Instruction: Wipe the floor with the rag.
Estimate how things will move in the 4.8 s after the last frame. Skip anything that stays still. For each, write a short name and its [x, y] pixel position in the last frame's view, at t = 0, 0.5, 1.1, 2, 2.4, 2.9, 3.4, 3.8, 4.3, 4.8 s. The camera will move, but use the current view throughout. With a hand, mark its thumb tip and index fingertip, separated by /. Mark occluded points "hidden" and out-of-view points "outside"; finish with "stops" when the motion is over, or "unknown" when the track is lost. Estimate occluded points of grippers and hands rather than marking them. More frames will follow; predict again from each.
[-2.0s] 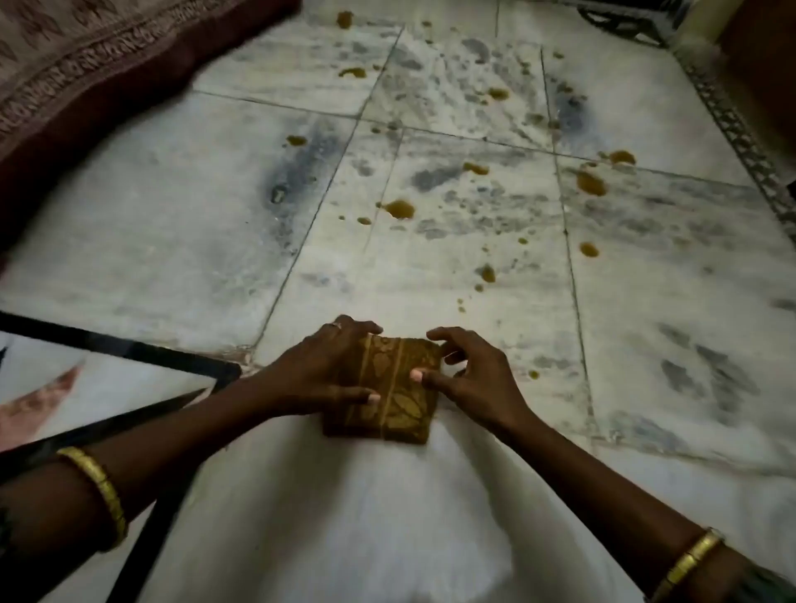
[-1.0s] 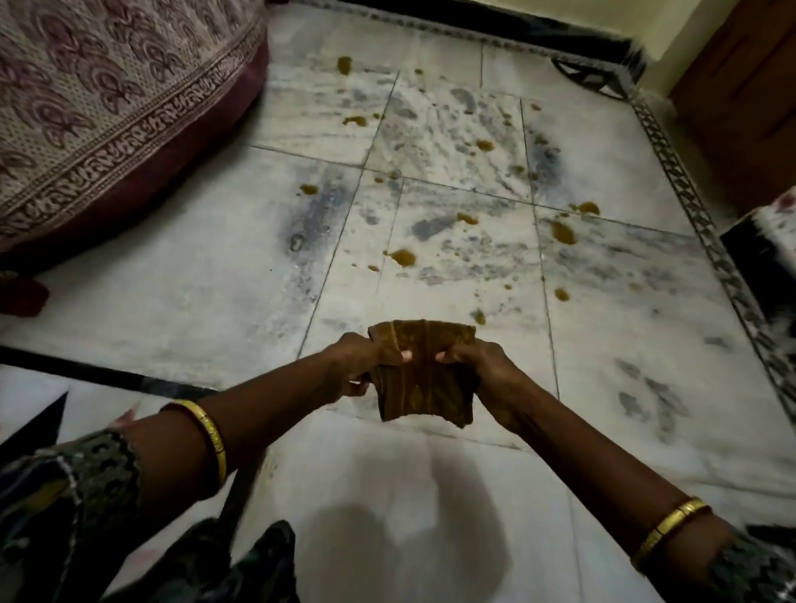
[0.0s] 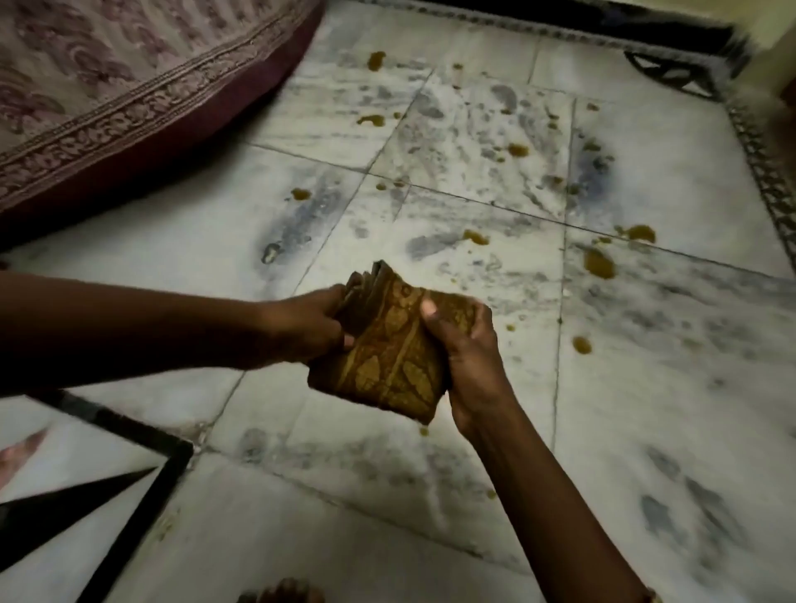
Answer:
brown and yellow patterned rag: [391, 344] [457, 374] [474, 356] [521, 408] [448, 398] [529, 302] [562, 342] [457, 352] [434, 284] [404, 297]
left hand: [362, 347]/[378, 309] [438, 350]/[449, 333] [452, 340]/[455, 323] [357, 350]/[363, 321] [353, 350]/[360, 323] [367, 350]/[362, 326] [378, 338]/[372, 326] [369, 342]/[362, 328] [325, 346]/[312, 308] [269, 321]/[251, 300]
right hand: [421, 306]/[443, 298] [481, 354]/[493, 344] [494, 406]/[478, 347] [481, 414]/[513, 375] [411, 415]/[426, 365] [498, 290]/[524, 280] [533, 324]/[561, 304] [431, 353]/[448, 329] [402, 280]/[424, 262] [383, 314]/[378, 276]

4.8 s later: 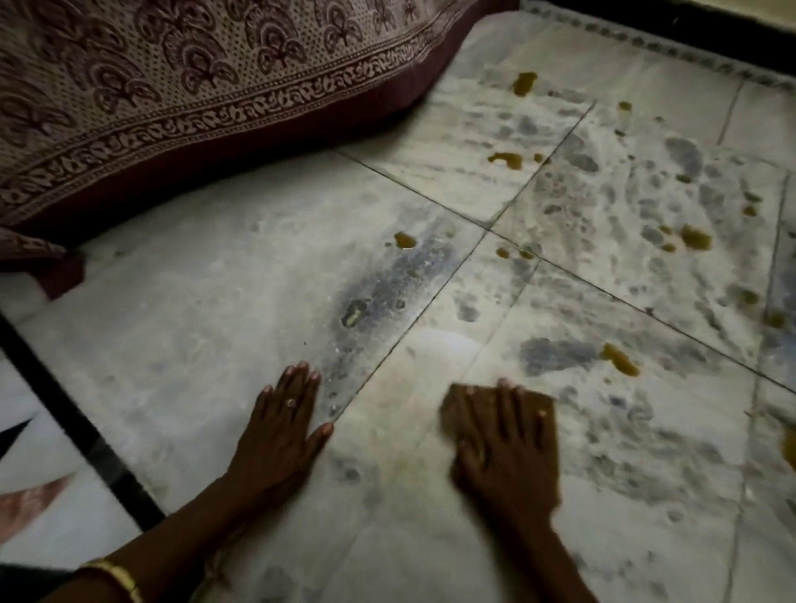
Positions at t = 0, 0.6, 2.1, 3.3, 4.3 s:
brown and yellow patterned rag: [502, 435] [488, 436] [490, 255] [647, 374] [741, 514]
left hand: [326, 418]/[312, 376] [410, 325]/[404, 309] [415, 332]/[399, 292] [477, 303]/[462, 272] [688, 397]/[685, 363]
right hand: [468, 448]/[474, 390] [451, 445]/[454, 398] [462, 250]/[476, 224] [610, 364]/[623, 334] [682, 496]/[719, 455]

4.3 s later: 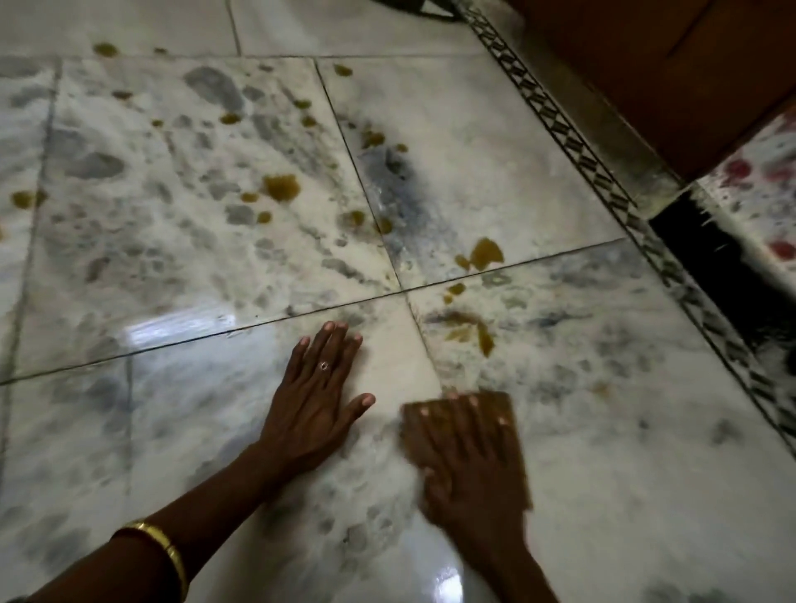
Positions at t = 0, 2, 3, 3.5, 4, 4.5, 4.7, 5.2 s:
brown and yellow patterned rag: [466, 448] [483, 344] [505, 252] [485, 290] [392, 284] [339, 212] [332, 263] [296, 242]
left hand: [369, 387]/[353, 339] [504, 367]/[469, 308] [351, 327]/[330, 286] [350, 319]/[330, 282] [283, 297]/[255, 262] [262, 291]/[237, 255] [250, 294]/[234, 259] [185, 309]/[159, 280]
right hand: [429, 473]/[425, 409] [603, 359]/[596, 345] [477, 223]/[499, 220] [446, 291]/[484, 265] [353, 310]/[367, 267] [301, 210]/[330, 191] [299, 285]/[314, 249] [254, 248]/[283, 226]

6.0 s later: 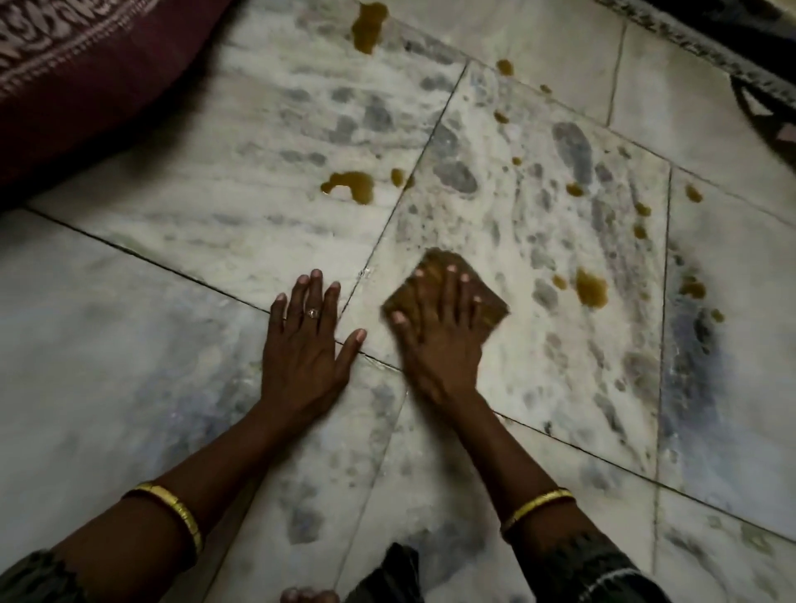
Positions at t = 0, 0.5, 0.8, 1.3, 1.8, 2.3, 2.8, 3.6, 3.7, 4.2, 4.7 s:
brown and yellow patterned rag: [444, 303] [475, 299] [371, 262] [391, 230] [468, 210] [350, 207] [319, 111] [515, 186] [481, 176] [603, 344] [548, 287]
left hand: [355, 329]/[330, 282] [352, 337]/[331, 290] [359, 335]/[325, 283] [352, 313]/[324, 264] [309, 194]/[270, 170] [289, 183]/[257, 163] [299, 180]/[256, 157] [343, 217]/[313, 183] [345, 217]/[315, 183] [452, 243]/[426, 209] [525, 216]/[486, 186]
right hand: [402, 311]/[426, 273] [438, 297]/[468, 265] [336, 287]/[346, 248] [357, 243]/[368, 212] [438, 213]/[455, 193] [331, 246]/[323, 207] [283, 123]/[295, 97] [482, 188]/[493, 171] [449, 185]/[458, 159] [573, 357]/[575, 330] [518, 310]/[532, 270]

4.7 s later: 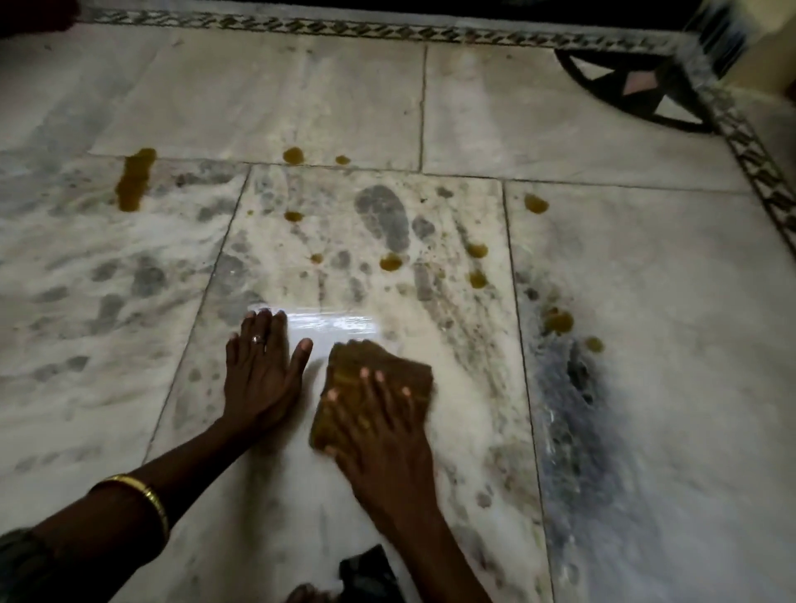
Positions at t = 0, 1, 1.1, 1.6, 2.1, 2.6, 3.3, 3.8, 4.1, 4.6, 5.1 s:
brown and yellow patterned rag: [372, 402] [609, 411] [624, 372] [429, 311] [369, 362] [387, 382] [364, 331] [334, 276] [328, 299] [345, 277] [336, 347]
left hand: [303, 344]/[275, 309] [425, 348]/[401, 301] [426, 348]/[403, 302] [391, 310]/[404, 295] [317, 298]/[385, 303] [372, 320]/[416, 329] [330, 303]/[386, 298] [305, 272]/[377, 289] [276, 270]/[327, 282] unknown
right hand: [342, 447]/[344, 393] [571, 413]/[600, 376] [586, 361]/[625, 338] [405, 301]/[408, 283] [399, 315]/[428, 275] [405, 350]/[409, 315] [386, 327]/[406, 327] [269, 121]/[288, 142] [408, 221]/[410, 214] [455, 296]/[451, 296] [426, 332]/[427, 337]

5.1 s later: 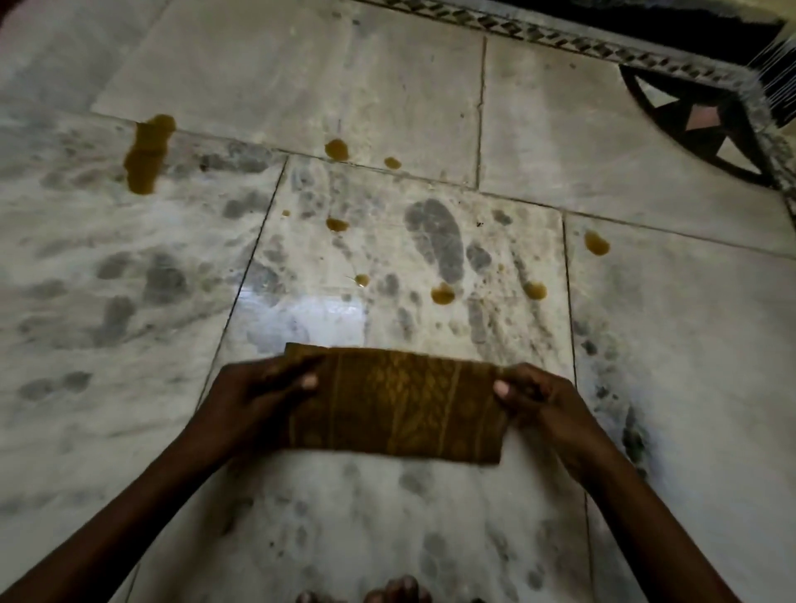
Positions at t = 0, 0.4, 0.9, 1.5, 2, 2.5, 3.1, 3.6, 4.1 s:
brown and yellow patterned rag: [396, 404] [393, 393] [406, 392] [388, 391] [503, 317] [497, 320] [411, 318] [262, 236] [328, 187]
left hand: [320, 385]/[326, 366] [326, 381]/[276, 374] [359, 391]/[325, 354] [302, 341]/[305, 318] [324, 313]/[301, 272] [315, 313]/[302, 275] [220, 276]/[191, 256] [209, 303]/[182, 268] [234, 310]/[204, 278]
right hand: [492, 392]/[490, 396] [459, 423]/[483, 430] [478, 376]/[491, 331] [349, 383]/[371, 336] [455, 297]/[499, 269] [462, 321]/[473, 280] [377, 328]/[375, 293] [230, 254]/[212, 193] [286, 183]/[312, 155]

